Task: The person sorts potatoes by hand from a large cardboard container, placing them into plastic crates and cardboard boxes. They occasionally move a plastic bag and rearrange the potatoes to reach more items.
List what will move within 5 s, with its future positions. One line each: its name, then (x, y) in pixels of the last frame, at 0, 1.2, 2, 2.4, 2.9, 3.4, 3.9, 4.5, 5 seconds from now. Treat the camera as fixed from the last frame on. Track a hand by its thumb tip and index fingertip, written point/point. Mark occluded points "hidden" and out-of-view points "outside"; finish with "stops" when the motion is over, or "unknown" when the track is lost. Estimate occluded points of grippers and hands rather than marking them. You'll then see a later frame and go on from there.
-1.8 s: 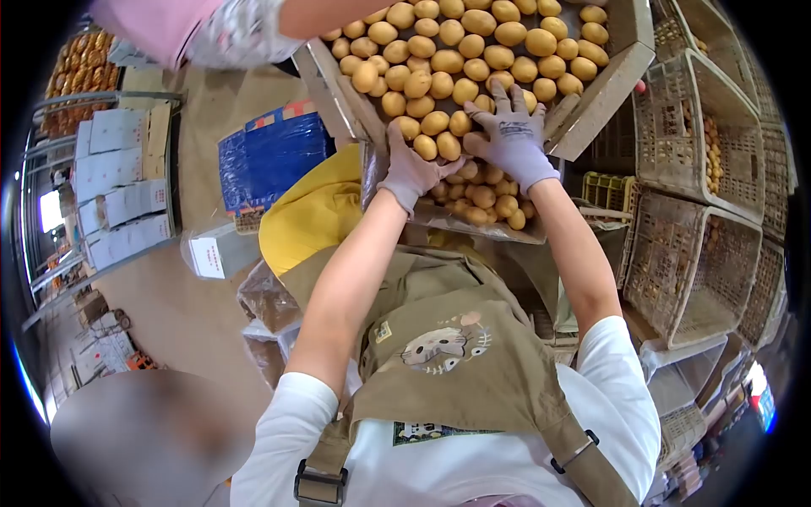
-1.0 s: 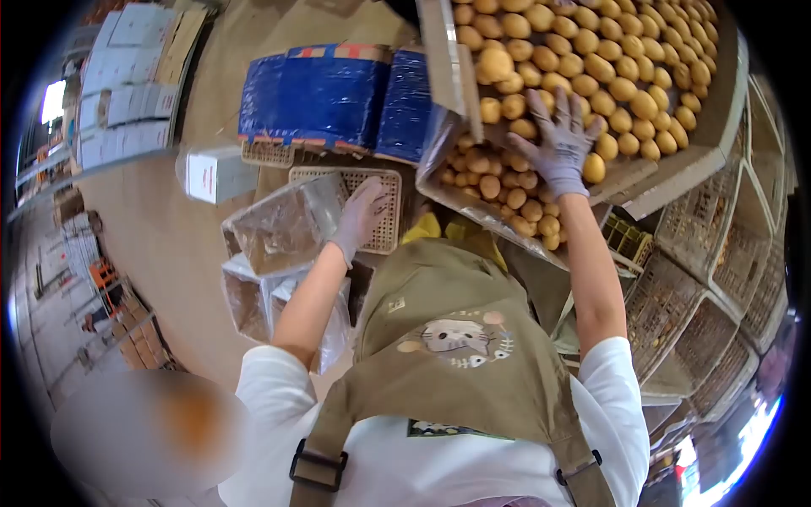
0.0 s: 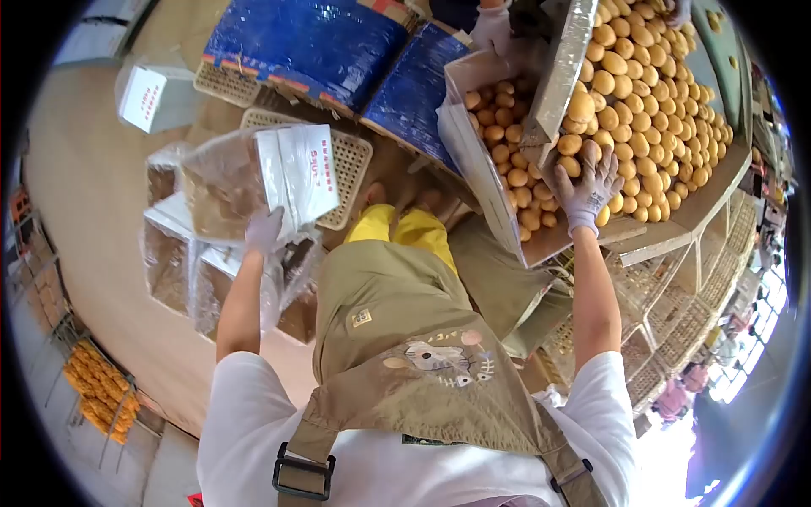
white cardboard box with plastic liner: (260, 181) (398, 161) (425, 167) (490, 213) stops
yellow potato: hidden hidden hidden hidden (663, 189) (636, 355) hidden hidden hidden
yellow potato: hidden hidden hidden hidden hidden hidden hidden (619, 202) (654, 265)
left hand: (281, 209)/(273, 213) (505, 223)/(489, 223) (534, 256)/(523, 249) (545, 241)/(541, 228) (552, 146)/(567, 177) (572, 147)/(584, 177) (567, 150)/(585, 172) (553, 144)/(578, 170) (556, 150)/(576, 165)
right hand: (558, 167)/(589, 142) (559, 168)/(590, 144) (562, 169)/(590, 144) (563, 171)/(591, 145) (650, 186)/(663, 182) (636, 368)/(636, 354) (631, 282)/(645, 276) (606, 203)/(612, 195) (659, 276)/(655, 249)

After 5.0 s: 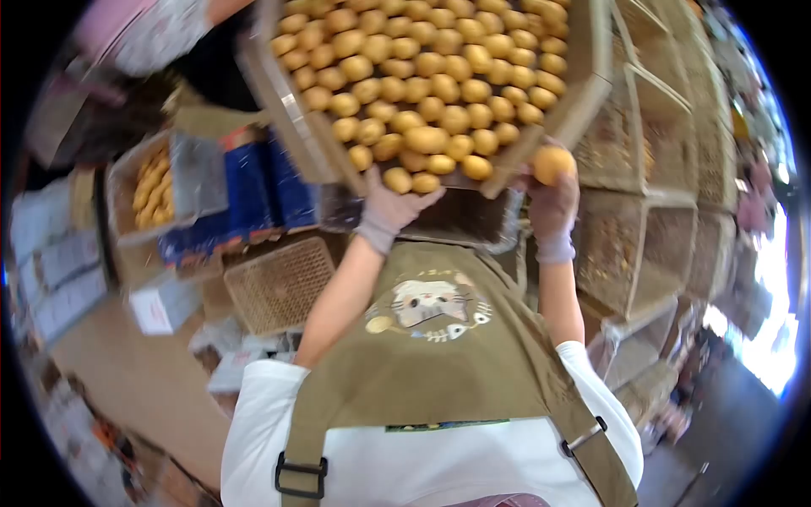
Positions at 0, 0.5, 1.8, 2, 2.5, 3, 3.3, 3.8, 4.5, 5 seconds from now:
yellow potato: hidden hidden (363, 99) (363, 99) (364, 93) (555, 204) hidden hidden hidden hidden
left hand: (373, 161)/(410, 148) (387, 156)/(421, 153) (360, 160)/(402, 157) (359, 162)/(401, 156) (356, 164)/(398, 165) (356, 158)/(404, 155) (359, 157)/(401, 154) (353, 159)/(393, 166) (391, 168)/(404, 165) (363, 156)/(398, 155)
right hand: (564, 173)/(545, 146) (630, 247)/(629, 234) (439, 162)/(436, 137) (440, 157)/(440, 137) (362, 113)/(358, 104) (540, 211)/(557, 184) (524, 186)/(530, 163) (385, 62)/(396, 42) (488, 185)/(494, 158) (436, 164)/(434, 136)

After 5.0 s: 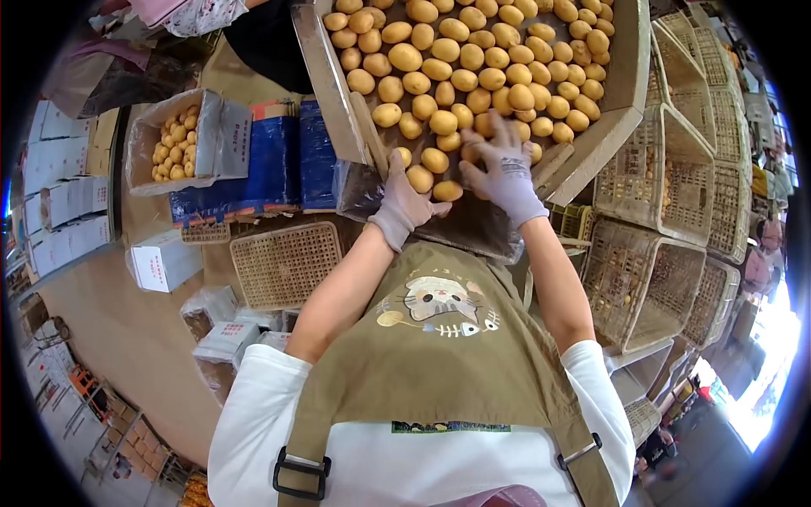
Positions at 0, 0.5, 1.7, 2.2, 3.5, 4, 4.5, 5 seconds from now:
yellow potato: hidden hidden hidden hidden (521, 89) (598, 132) hidden hidden
left hand: (398, 145)/(430, 150) (397, 147)/(434, 153) (435, 150)/(457, 149) (400, 147)/(437, 151) (392, 147)/(437, 150) (397, 144)/(445, 148) (398, 144)/(443, 149) (393, 151)/(433, 153)
right hand: (468, 165)/(470, 138) (483, 145)/(485, 126) (652, 354)/(651, 342) (532, 188)/(541, 161) (547, 89)/(522, 70) (611, 132)/(611, 108) (697, 127)/(721, 110) (492, 153)/(493, 129)

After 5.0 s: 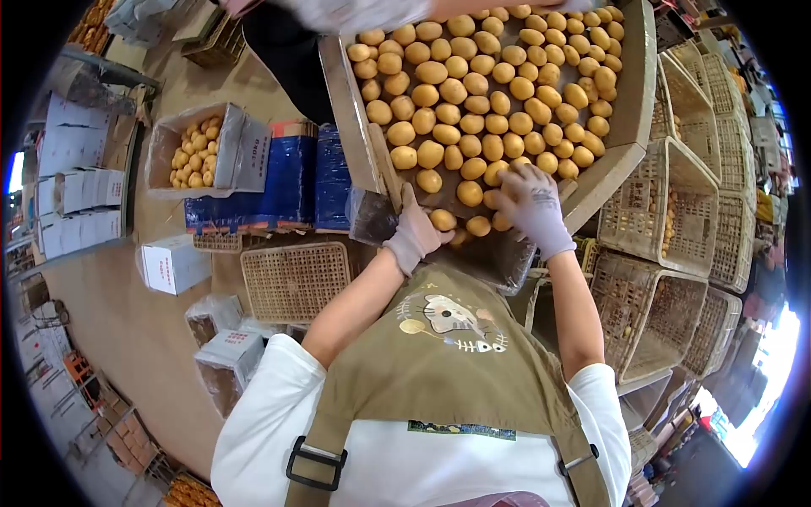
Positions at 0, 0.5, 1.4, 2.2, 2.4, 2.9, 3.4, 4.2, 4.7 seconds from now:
yellow potato: hidden hidden hidden (586, 246) (555, 314) hidden hidden hidden hidden
yellow potato: hidden hidden hidden hidden hidden hidden hidden (458, 117) (442, 106)
left hand: (407, 181)/(444, 185) (403, 175)/(447, 173) (408, 167)/(444, 169) (405, 162)/(444, 170) (403, 161)/(443, 173) (405, 162)/(446, 171) (405, 159)/(447, 172) (403, 173)/(442, 181) (402, 169)/(440, 174)
right hand: (499, 189)/(501, 165) (410, 170)/(410, 144) (499, 173)/(511, 155) (578, 242)/(594, 228) (576, 279)/(583, 270) (558, 204)/(564, 198) (508, 188)/(519, 168) (451, 118)/(455, 112) (446, 127)/(454, 89)

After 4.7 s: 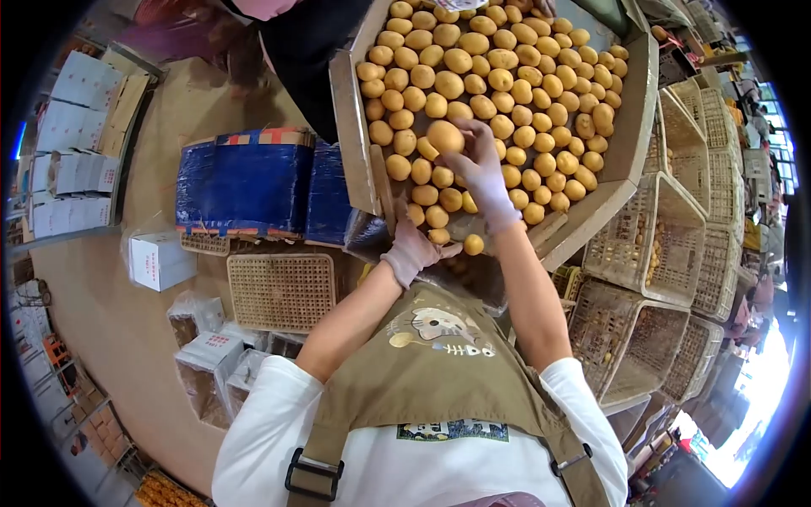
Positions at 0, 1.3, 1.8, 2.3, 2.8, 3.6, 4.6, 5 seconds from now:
yellow potato: hidden hidden (401, 177) (400, 160) (465, 171) (555, 281) hidden hidden
left hand: (399, 193)/(434, 199) (438, 222)/(447, 222) (403, 195)/(440, 198) (399, 195)/(439, 199) (401, 193)/(444, 199) (405, 191)/(452, 202) (408, 196)/(446, 207) (426, 209)/(445, 199)
right hand: (447, 159)/(458, 121) (490, 240)/(503, 213) (483, 224)/(489, 197) (405, 167)/(403, 148) (480, 164)/(456, 151) (577, 276)/(550, 263) (504, 221)/(510, 204) (473, 222)/(491, 180)

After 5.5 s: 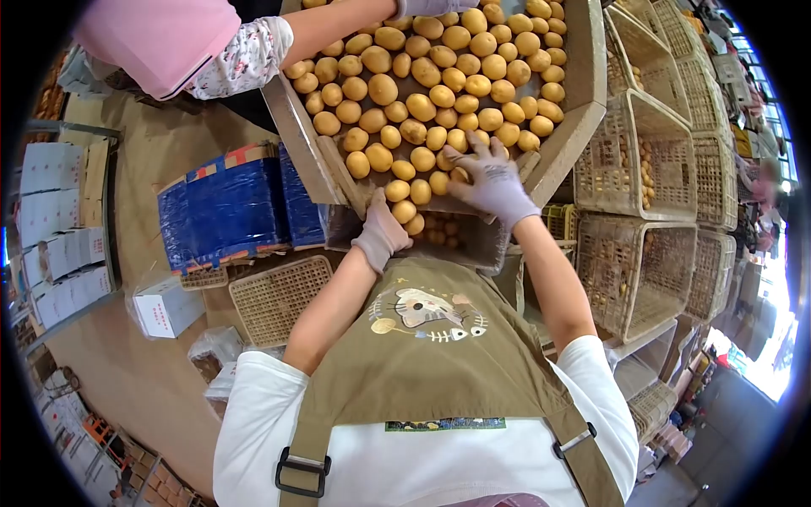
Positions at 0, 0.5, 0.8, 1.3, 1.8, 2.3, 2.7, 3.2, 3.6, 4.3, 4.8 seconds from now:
yellow potato: hidden hidden hidden (380, 95) (454, 111) (658, 307) hidden hidden hidden hidden hidden
yellow potato: hidden hidden hidden hidden hidden hidden hidden hidden (465, 136) (557, 185) hidden
left hand: (436, 216)/(407, 187) (367, 161)/(408, 163) (372, 162)/(407, 170) (376, 163)/(407, 176) (399, 178)/(412, 165) (380, 163)/(414, 191) (384, 165)/(418, 172) (404, 191)/(417, 187) (371, 172)/(411, 174) (378, 167)/(411, 170) (386, 169)/(420, 168)
right hand: (451, 184)/(449, 147) (446, 183)/(451, 133) (446, 198)/(442, 153) (381, 81)/(385, 72) (468, 117)/(451, 80) (664, 311)/(662, 296) (584, 208)/(593, 189) (449, 177)/(456, 142) (456, 172)/(456, 139) (567, 185)/(561, 160) (642, 270)/(643, 257)

